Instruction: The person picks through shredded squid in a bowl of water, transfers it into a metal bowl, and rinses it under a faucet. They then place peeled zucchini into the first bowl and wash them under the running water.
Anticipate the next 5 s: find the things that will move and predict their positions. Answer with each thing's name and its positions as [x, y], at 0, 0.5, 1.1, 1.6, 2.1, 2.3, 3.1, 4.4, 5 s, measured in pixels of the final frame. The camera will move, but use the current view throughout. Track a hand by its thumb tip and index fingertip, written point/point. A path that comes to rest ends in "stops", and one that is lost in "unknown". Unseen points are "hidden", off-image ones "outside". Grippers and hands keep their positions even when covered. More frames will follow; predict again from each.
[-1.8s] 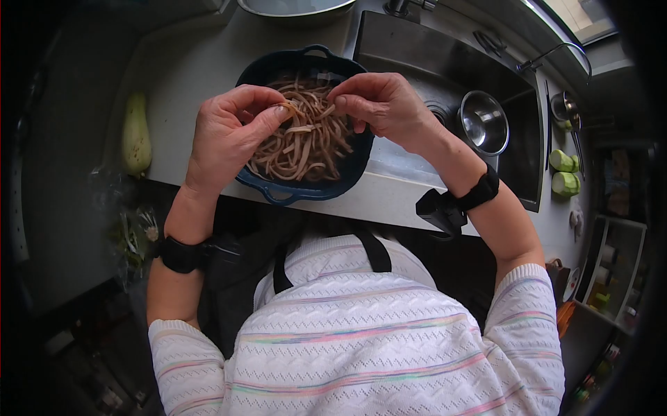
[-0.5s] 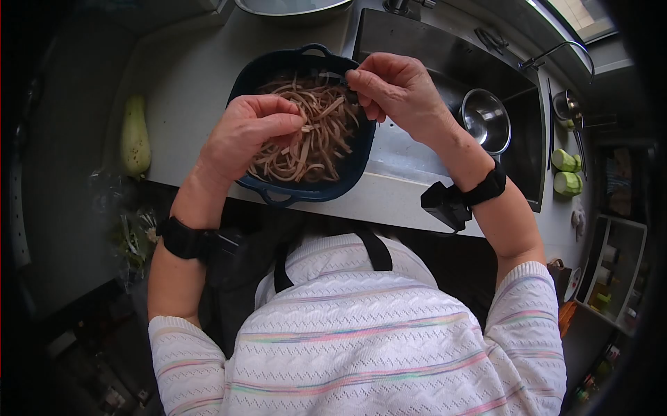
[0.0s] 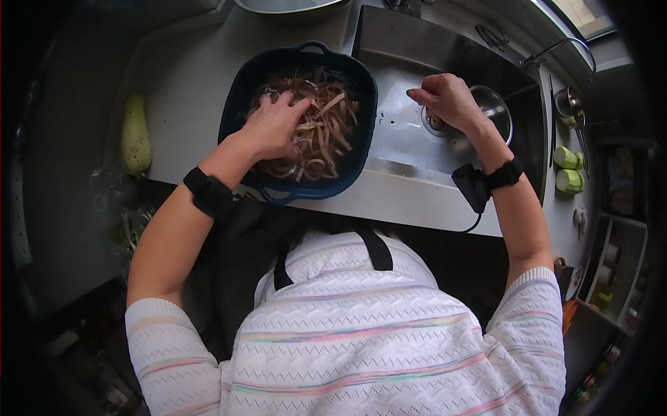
shredded squid pile: [311, 127] [298, 120] [277, 116] [273, 116] [290, 127] [294, 129] [302, 134] [353, 133] [353, 133]
left hand: [294, 150]/[307, 99] [274, 138]/[285, 80] [263, 117]/[267, 78] [256, 121]/[265, 81] [282, 149]/[281, 88] [281, 151]/[287, 100] [302, 132]/[302, 116] [352, 125]/[353, 105] [363, 131]/[367, 120]
right hand: [420, 100]/[419, 99] [335, 131]/[320, 114] [323, 104]/[304, 92] [304, 119]/[303, 104] [323, 137]/[313, 103] [323, 131]/[312, 112] [318, 98]/[313, 90] [371, 137]/[369, 126] [379, 130]/[379, 120]

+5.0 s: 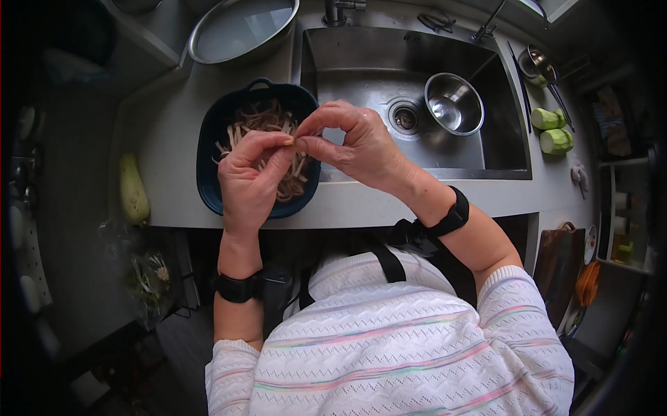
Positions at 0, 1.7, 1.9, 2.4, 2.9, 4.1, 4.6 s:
left hand: [290, 149]/[291, 139] [291, 151]/[290, 139] [289, 151]/[288, 138] [271, 145]/[272, 133] [275, 144]/[277, 129] [274, 146]/[278, 130] [273, 151]/[278, 136]
right hand: [301, 145]/[301, 136] [303, 143]/[299, 143] [303, 143]/[299, 145] [307, 139]/[304, 141] [297, 140]/[296, 146] stops

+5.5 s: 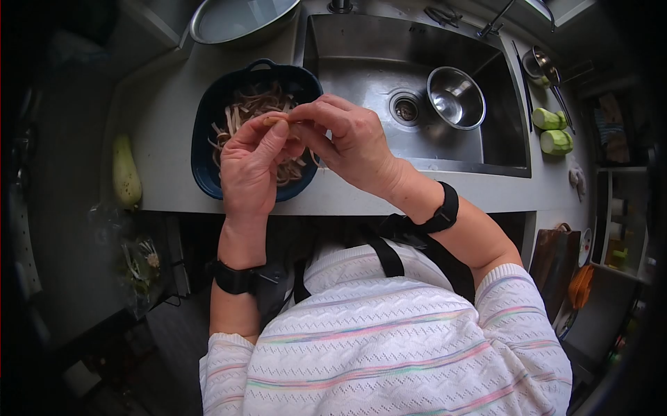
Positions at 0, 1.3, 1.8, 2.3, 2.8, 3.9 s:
long squid strip: [281, 116] [287, 132] [282, 134] [280, 134] [282, 131] [276, 125]
right hand: [297, 131]/[298, 123] [301, 126]/[296, 125] [298, 125]/[293, 125] [298, 127]/[294, 127] [299, 122]/[296, 127] [309, 121]/[306, 125]

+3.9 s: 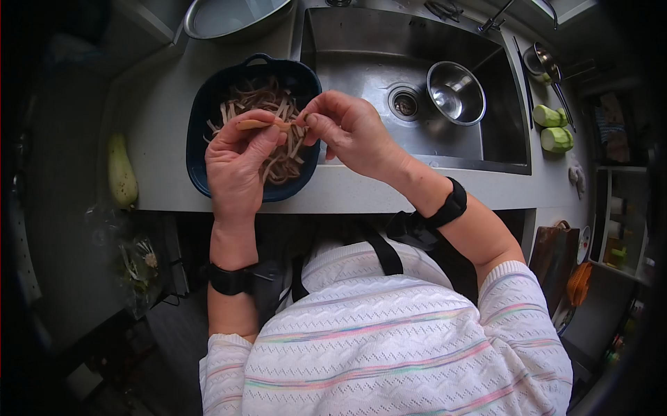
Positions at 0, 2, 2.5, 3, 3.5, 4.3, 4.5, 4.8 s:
long squid strip: [273, 124] [265, 130] [265, 132] [255, 134] [260, 134] [251, 135] [251, 137] [257, 144]
left hand: [272, 131]/[271, 114] [256, 131]/[260, 117] [275, 139]/[275, 122] [263, 138]/[264, 126] [265, 137]/[265, 127] [250, 136]/[251, 127] [250, 139]/[256, 128] [262, 147]/[261, 134]
right hand: [307, 119]/[304, 123] [296, 133]/[284, 132] [295, 137]/[283, 139] [294, 139]/[280, 138] [287, 138]/[286, 146] [296, 139]/[288, 142] [288, 141]/[282, 148] [282, 146]/[281, 153]

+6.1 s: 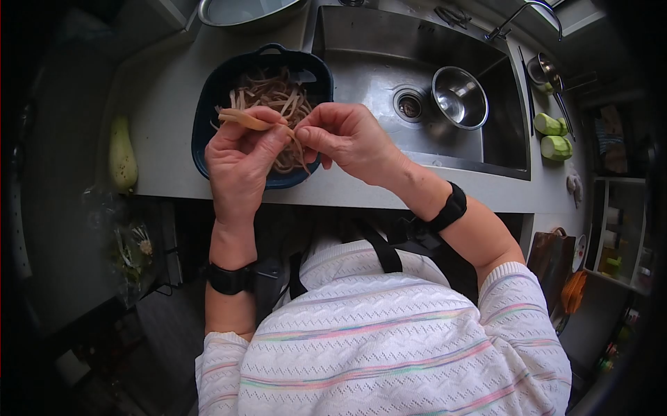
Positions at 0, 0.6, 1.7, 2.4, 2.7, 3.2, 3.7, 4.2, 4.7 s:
long squid strip: [269, 126] [272, 126] [255, 136] [251, 139] [252, 139] [255, 138] stops
left hand: [282, 130]/[277, 113] [287, 130]/[283, 115] [265, 137]/[263, 124] [266, 139]/[261, 127] [269, 140]/[266, 131] [271, 141]/[268, 131] [270, 140]/[265, 131] [286, 148]/[288, 133] [282, 147]/[283, 138]
right hand: [297, 133]/[296, 139] [302, 130]/[311, 132] [292, 134]/[289, 143] [292, 136]/[286, 136] [298, 140]/[290, 137] [302, 135]/[293, 135] [306, 134]/[295, 140] [301, 141]/[296, 145] [299, 143]/[290, 145]

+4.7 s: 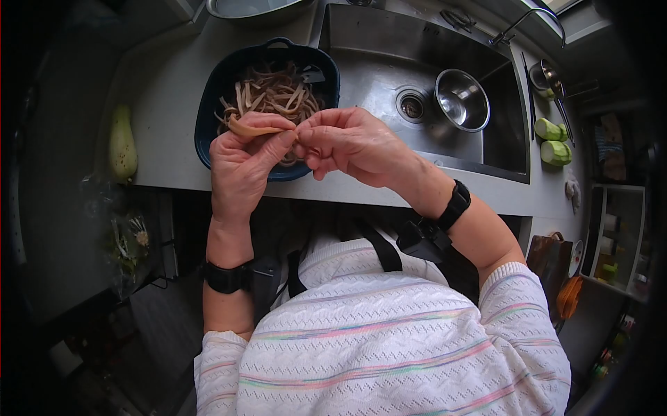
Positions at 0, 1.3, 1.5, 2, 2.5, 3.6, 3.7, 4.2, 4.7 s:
shredded squid pile: [274, 104] [274, 104] [274, 104] [274, 104] [274, 104] [221, 116] [224, 114] [236, 119] [219, 127]
long squid strip: [266, 130] [257, 128] [264, 129] [249, 118] hidden hidden hidden hidden hidden
left hand: [290, 136]/[291, 127] [271, 130]/[269, 120] [287, 133]/[286, 120] [260, 121]/[262, 112] [249, 147]/[245, 108] [246, 125]/[247, 117] [243, 124]/[245, 114] [238, 126]/[244, 98] [239, 124]/[246, 106]
right hand: [306, 133]/[297, 136] [317, 131]/[309, 140] [301, 135]/[299, 150] [336, 130]/[333, 145] [367, 82]/[354, 64] [285, 98]/[273, 85] [284, 95]/[273, 78] [297, 103]/[277, 88] [280, 130]/[279, 124]

